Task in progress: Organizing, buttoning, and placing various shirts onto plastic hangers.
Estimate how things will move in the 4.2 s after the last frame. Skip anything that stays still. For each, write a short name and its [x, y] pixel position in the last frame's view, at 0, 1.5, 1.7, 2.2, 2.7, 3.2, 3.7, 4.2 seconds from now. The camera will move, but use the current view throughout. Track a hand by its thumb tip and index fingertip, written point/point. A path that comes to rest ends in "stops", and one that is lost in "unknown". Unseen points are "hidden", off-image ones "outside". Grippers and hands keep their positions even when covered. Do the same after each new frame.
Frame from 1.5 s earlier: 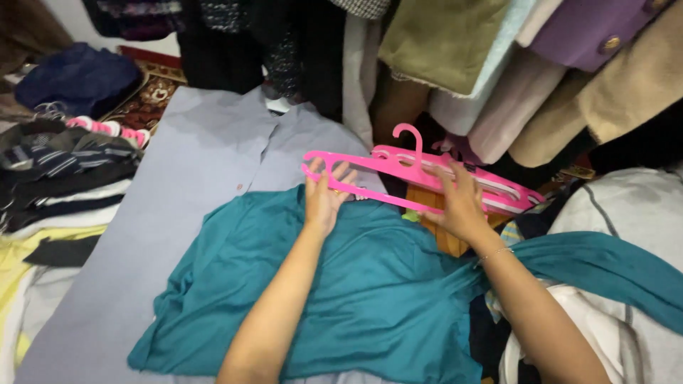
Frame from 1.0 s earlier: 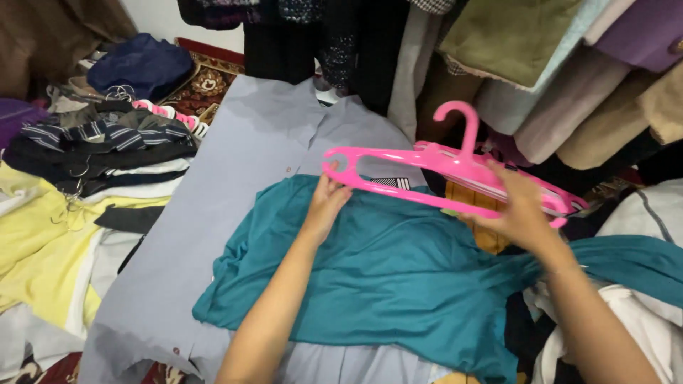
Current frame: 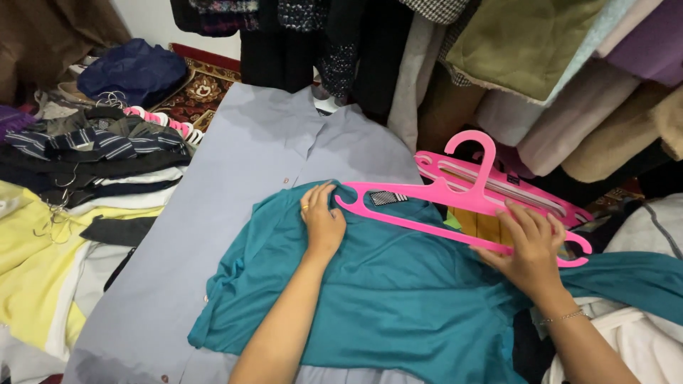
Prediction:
pink plastic hanger: [470, 201] [415, 208] [394, 204] [374, 193] [360, 187] [356, 184] [352, 186] [360, 198]
teal long-sleeved shirt: [374, 293] [368, 291] [368, 287] [349, 286] [347, 284] [348, 287] [357, 280] [361, 291]
left hand: [330, 214]/[333, 186] [352, 226]/[366, 185] [350, 222]/[361, 180] [354, 216]/[360, 174] [324, 203]/[319, 190] [316, 195]/[314, 192] [311, 196]/[311, 190] [316, 204]/[315, 195]
right hand: [476, 247]/[501, 213] [420, 252]/[438, 218] [398, 246]/[416, 214] [376, 238]/[398, 200] [380, 235]/[384, 222] [389, 242]/[399, 224] [446, 222]/[453, 234] [462, 208]/[468, 228]

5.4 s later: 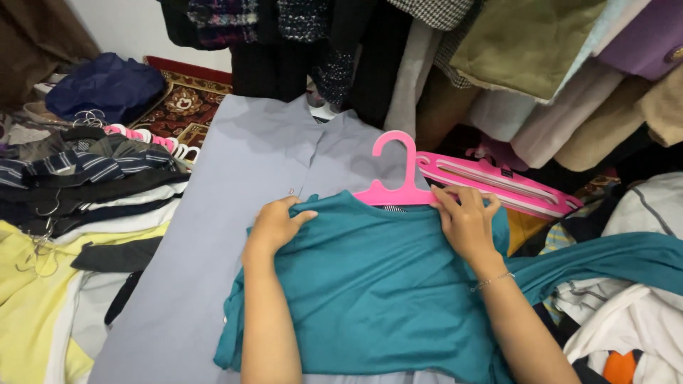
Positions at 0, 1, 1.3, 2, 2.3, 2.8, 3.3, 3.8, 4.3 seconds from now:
pink plastic hanger: [409, 195] [349, 160] [312, 132] [308, 94] [305, 108] [314, 109] stops
teal long-sleeved shirt: [379, 288] [358, 265] [315, 234] [282, 185] [289, 197] [297, 197] [299, 205] [301, 204] [301, 262]
left hand: [313, 213]/[303, 212] [207, 197]/[245, 208] [149, 223]/[167, 208] [35, 246]/[66, 200] [96, 226]/[71, 228] [145, 220]/[141, 226] [162, 223]/[163, 235] [174, 243]/[167, 229] [122, 298]/[140, 275]
right hand: [436, 202]/[436, 193] [398, 205]/[391, 162] [359, 171]/[353, 136] [341, 134]/[350, 108] [329, 143]/[345, 116] [341, 137]/[350, 119] [407, 203]/[408, 199] [412, 316]/[408, 288] [434, 353]/[412, 331]

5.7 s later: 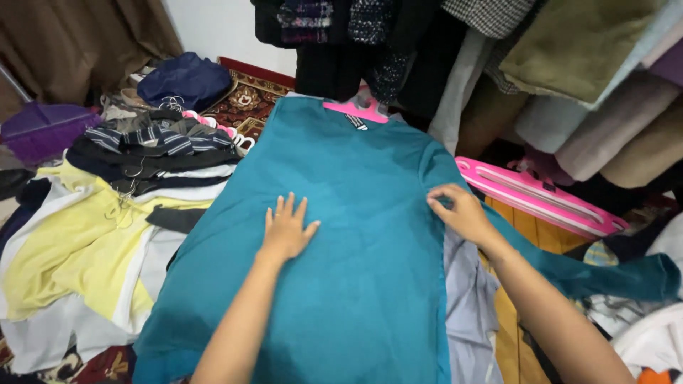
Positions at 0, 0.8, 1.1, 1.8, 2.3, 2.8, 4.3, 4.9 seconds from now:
teal long-sleeved shirt: [326, 245] [330, 214] [331, 209] [320, 210] [318, 222] [322, 216] [433, 197] [433, 197]
light gray polo shirt with colorful lettering: [672, 237] [672, 237] [672, 237] [672, 237] [672, 237] [672, 237] [672, 237] outside
left hand: [315, 222]/[303, 202] [320, 215]/[307, 195] [322, 215]/[309, 194] [324, 228]/[314, 206] [402, 263]/[401, 234] [447, 221]/[446, 196] [508, 258]/[518, 245] outside
right hand: [427, 203]/[426, 198] [387, 152]/[399, 124] [388, 140]/[400, 121] [391, 157]/[401, 135] [500, 246]/[511, 226] [541, 287]/[548, 266] [623, 300]/[605, 266] outside

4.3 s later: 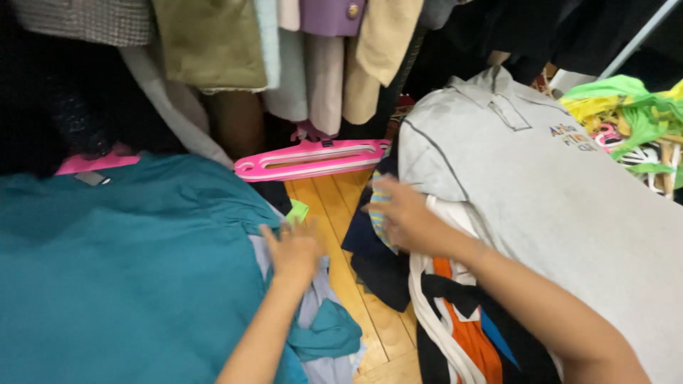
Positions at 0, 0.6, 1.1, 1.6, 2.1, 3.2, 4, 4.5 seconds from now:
light gray polo shirt with colorful lettering: [566, 203] [548, 212] [571, 211] [578, 223] [543, 239] [465, 253] [410, 234] [309, 179]
left hand: [313, 241]/[316, 221] [493, 249]/[515, 234] [499, 223]/[504, 225] [437, 232]/[470, 227] [356, 233]/[377, 229] [279, 227]/[289, 222] [270, 210]/[263, 202] [124, 155]/[124, 143]
right hand: [393, 227]/[368, 210] [619, 198]/[614, 188] [619, 194]/[611, 183] [636, 202]/[626, 187] [621, 202]/[609, 181] [515, 195]/[526, 177] [486, 155]/[489, 145] [412, 97]/[418, 87]

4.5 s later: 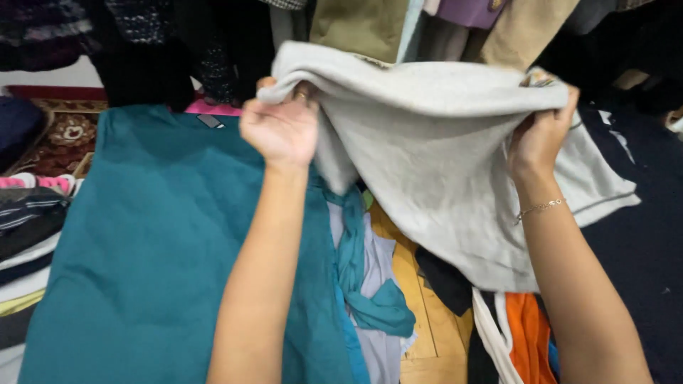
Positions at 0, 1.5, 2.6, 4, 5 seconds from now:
light gray polo shirt with colorful lettering: [438, 149] [296, 298] [305, 291] stops
left hand: [266, 100]/[268, 90] [309, 219]/[317, 211] [329, 205]/[329, 196] [334, 218]/[332, 209] [304, 205]/[320, 198]
right hand: [532, 99]/[544, 90] [346, 220]/[340, 209] [340, 225]/[343, 215] [335, 222]/[333, 209] [366, 245]/[364, 242]

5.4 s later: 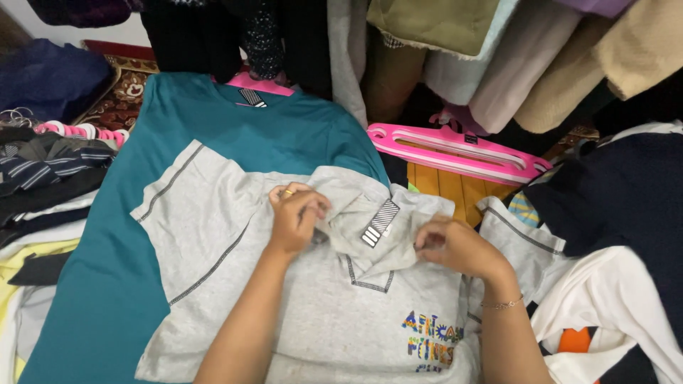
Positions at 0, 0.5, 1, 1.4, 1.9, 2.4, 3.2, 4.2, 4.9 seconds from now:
light gray polo shirt with colorful lettering: [331, 304] [331, 305] [329, 305] [331, 303] [332, 301] [332, 293] [284, 260] stops
pink plastic hanger: hidden hidden hidden hidden hidden [466, 143] [466, 142] [456, 143] [435, 146]
left hand: [317, 203]/[330, 206] [323, 206]/[323, 188] [315, 206]/[334, 196] [321, 204]/[330, 195] [332, 202]/[335, 198] [352, 192]/[350, 179] [385, 160]/[382, 148] [384, 149]/[384, 145] [339, 134]/[336, 130]
right hand: [421, 259]/[416, 250] [424, 263]/[420, 251] [437, 283]/[440, 268] [423, 231]/[424, 212] [439, 225]/[435, 223] [481, 180]/[485, 175] [492, 166]/[494, 170] [483, 163]/[480, 158] [449, 196]/[450, 139]

